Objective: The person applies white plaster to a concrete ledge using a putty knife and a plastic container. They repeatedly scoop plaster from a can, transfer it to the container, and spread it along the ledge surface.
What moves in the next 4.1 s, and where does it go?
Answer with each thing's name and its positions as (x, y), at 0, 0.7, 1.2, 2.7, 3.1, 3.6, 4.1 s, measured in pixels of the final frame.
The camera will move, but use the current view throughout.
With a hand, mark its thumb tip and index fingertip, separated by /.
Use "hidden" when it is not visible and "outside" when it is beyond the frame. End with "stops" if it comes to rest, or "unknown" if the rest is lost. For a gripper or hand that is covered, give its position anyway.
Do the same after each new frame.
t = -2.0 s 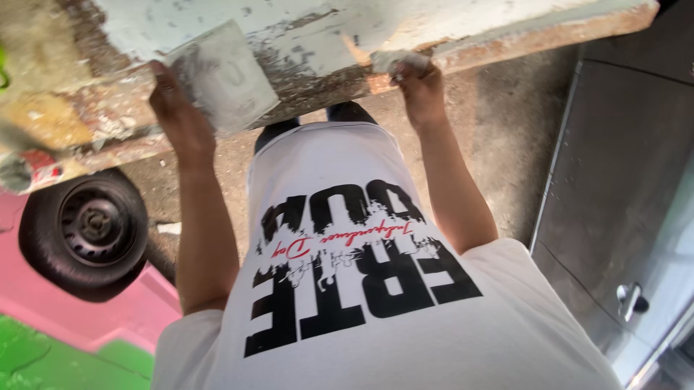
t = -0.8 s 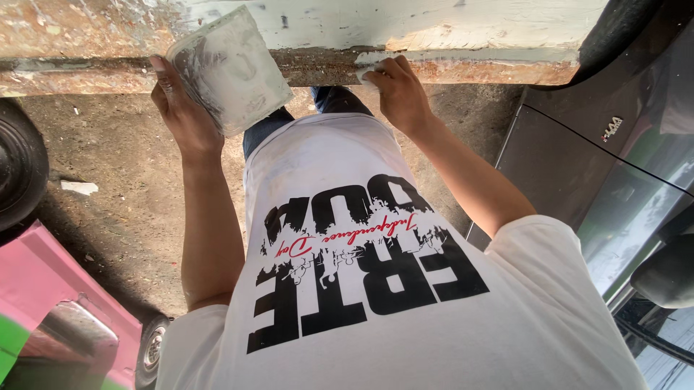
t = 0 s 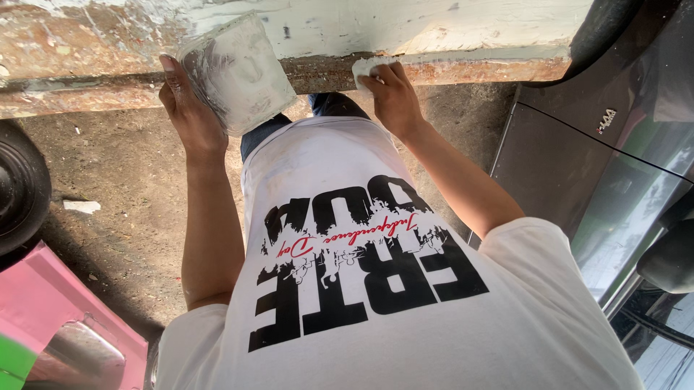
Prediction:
clear square plastic tray: (236, 74) (242, 73) (249, 74) (250, 74) (252, 70) (260, 58) (279, 51)
small white putty scraper: (368, 73) (364, 75) (364, 84) (374, 82) (367, 81) (374, 89) (393, 88)
left hand: (163, 69)/(174, 53) (172, 62)/(197, 53) (180, 55)/(201, 54) (181, 52)/(207, 56) (185, 48)/(209, 64) (193, 32)/(209, 36) (218, 31)/(254, 38)
right hand: (379, 80)/(362, 79) (377, 80)/(359, 78) (373, 89)/(355, 87) (383, 84)/(366, 85) (376, 88)/(359, 89) (387, 96)/(369, 91) (397, 87)/(387, 75)

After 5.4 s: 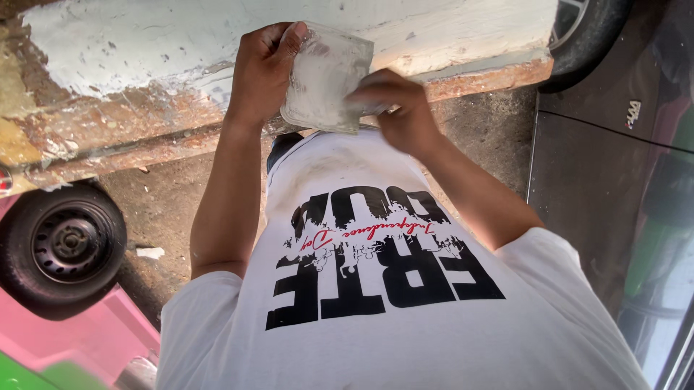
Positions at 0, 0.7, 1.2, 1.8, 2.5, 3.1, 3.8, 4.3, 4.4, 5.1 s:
clear square plastic tray: (325, 78) (307, 56) (302, 51) (216, 54) (226, 65) (230, 67) (236, 71) (235, 70) stops
small white putty scraper: (367, 104) (368, 98) (352, 90) (375, 70) (340, 98) (350, 87) stops
left hand: (301, 25)/(312, 41) (261, 22)/(278, 55) (263, 26)/(281, 57) (161, 50)/(188, 54) (173, 57)/(199, 69) (180, 60)/(208, 71) stops
right hand: (371, 104)/(351, 101) (359, 97)/(358, 88) (339, 92)/(338, 83) (379, 70)/(373, 63) (355, 94)/(337, 92) (360, 81)/(344, 80) (361, 81)/(345, 85) (359, 85)/(346, 87) (360, 91)/(348, 93) (363, 82)/(347, 85)

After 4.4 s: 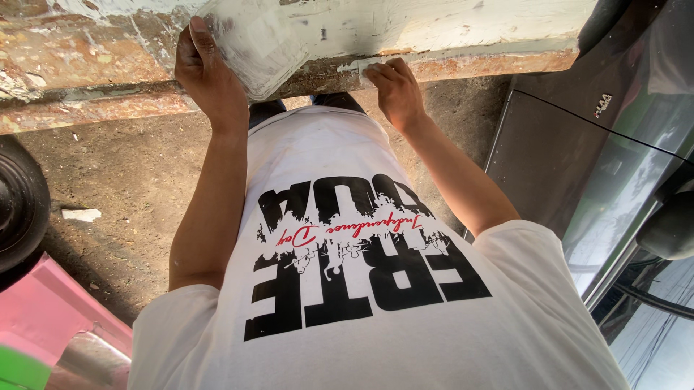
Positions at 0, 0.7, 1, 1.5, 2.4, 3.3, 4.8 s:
clear square plastic tray: (254, 41) (252, 38) (256, 39) (260, 36) (310, 43) (347, 57) (275, 43)
small white putty scraper: (369, 73) (370, 68) (366, 83) (364, 73) (408, 53) (402, 89) (333, 32)
left hand: (197, 26)/(225, 49) (196, 22)/(223, 45) (195, 23)/(224, 42) (203, 20)/(230, 47) outside outside (223, 25)/(226, 30)
right hand: (380, 73)/(366, 72) (385, 64)/(367, 65) (377, 76)/(360, 77) (373, 70)/(356, 68) (394, 68)/(389, 47) (395, 84)/(388, 81) (339, 30)/(335, 21)

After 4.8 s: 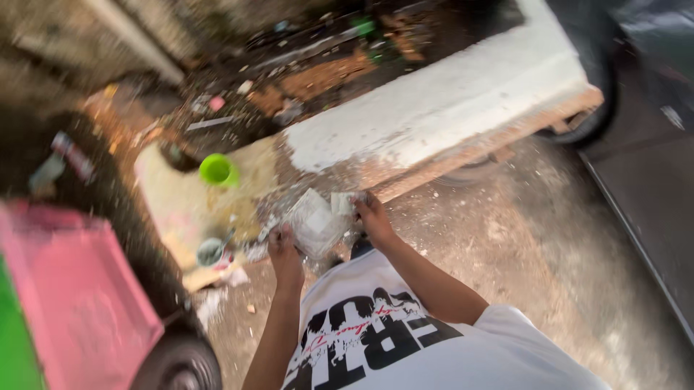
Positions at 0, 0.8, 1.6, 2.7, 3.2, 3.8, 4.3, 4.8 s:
clear square plastic tray: (314, 224) (121, 325) (95, 283) (72, 313) stops
small white putty scraper: (346, 204) (206, 247) (180, 242) stops
red and white plaster can: (214, 253) (214, 253) (214, 253) (262, 237) (260, 236) (266, 241) (266, 243) (268, 234)
green plastic mug: (218, 171) (218, 171) (218, 171) (185, 238) (173, 237) (199, 181) (131, 220) (131, 220)
green-handled spoon: hidden (156, 262) (156, 262) (215, 249) (213, 249) (218, 253) (202, 258) (187, 274)
left hand: (287, 227)/(290, 229) (197, 297)/(203, 295) (207, 276)/(203, 271) (209, 263)/(170, 260) (208, 263)/(169, 261) (211, 266)/(170, 263) (204, 266)/(156, 272) (201, 265)/(157, 265)
right hand: (354, 200)/(352, 196) (242, 231)/(244, 224) (217, 212)/(217, 193) (200, 242)/(200, 237) (199, 233)/(204, 235) (226, 168)/(228, 170) (207, 262)/(196, 243) (192, 281)/(182, 278)

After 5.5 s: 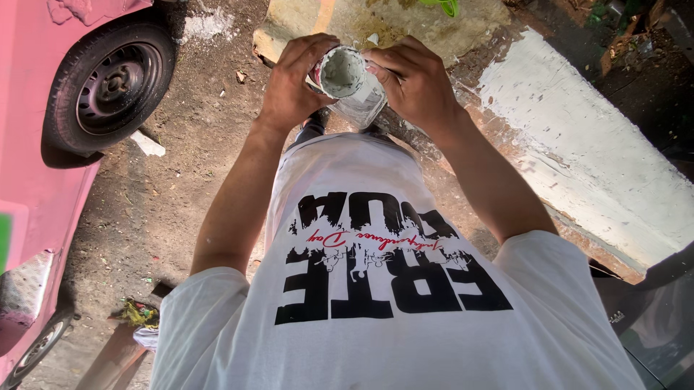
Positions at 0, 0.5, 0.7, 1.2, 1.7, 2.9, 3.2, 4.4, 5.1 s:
red and white plaster can: (339, 73) (343, 71) (343, 66) (343, 70) (343, 72) (341, 95) (340, 83) (339, 76) (329, 73)
green-handled spoon: (374, 68) (384, 88) (386, 89) (376, 105) (373, 105) (377, 93) (388, 100) (402, 116) (420, 83)
left hand: (341, 95)/(338, 42) (338, 99)/(339, 44) (340, 94)/(336, 38) (332, 90)/(335, 44) (333, 83)/(342, 49) (331, 125)/(353, 68) (334, 115)/(352, 55) (338, 116)/(349, 54) (334, 108)/(334, 44)
right hand: (369, 66)/(367, 56) (381, 82)/(373, 85) (381, 79)/(372, 85) (370, 93)/(362, 95) (371, 93)/(364, 95) (369, 92)/(365, 89) (375, 98)/(372, 92) (397, 123)/(394, 119) (431, 74)/(423, 72)

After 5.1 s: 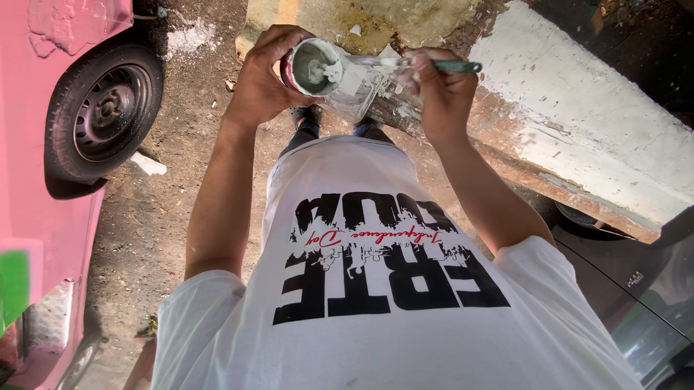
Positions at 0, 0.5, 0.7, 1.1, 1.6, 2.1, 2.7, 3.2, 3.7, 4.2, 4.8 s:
red and white plaster can: (312, 67) (325, 74) (325, 75) (329, 72) (329, 70) (335, 75) (339, 76) (340, 76) (343, 76) (336, 77) (335, 74)
green-handled spoon: (407, 65) (377, 98) (376, 88) (361, 85) (356, 106) (371, 87) (362, 97) (368, 79) (374, 81) (364, 99) (369, 90)
left hand: (322, 102)/(313, 36) (324, 107)/(325, 43) (325, 103)/(327, 43) (329, 100)/(331, 43) (332, 95)/(332, 40) (334, 100)/(338, 45) (333, 103)/(344, 46) (337, 104)/(343, 47) (335, 103)/(343, 47) stops
right hand: (416, 55)/(408, 53) (379, 93)/(374, 90) (362, 88)/(360, 80) (348, 83)/(347, 73) (350, 92)/(341, 85) (364, 87)/(355, 81) (357, 85)/(351, 79) (365, 83)/(357, 75) (361, 82)/(357, 79) (360, 85)/(352, 85) (363, 80)/(358, 77)

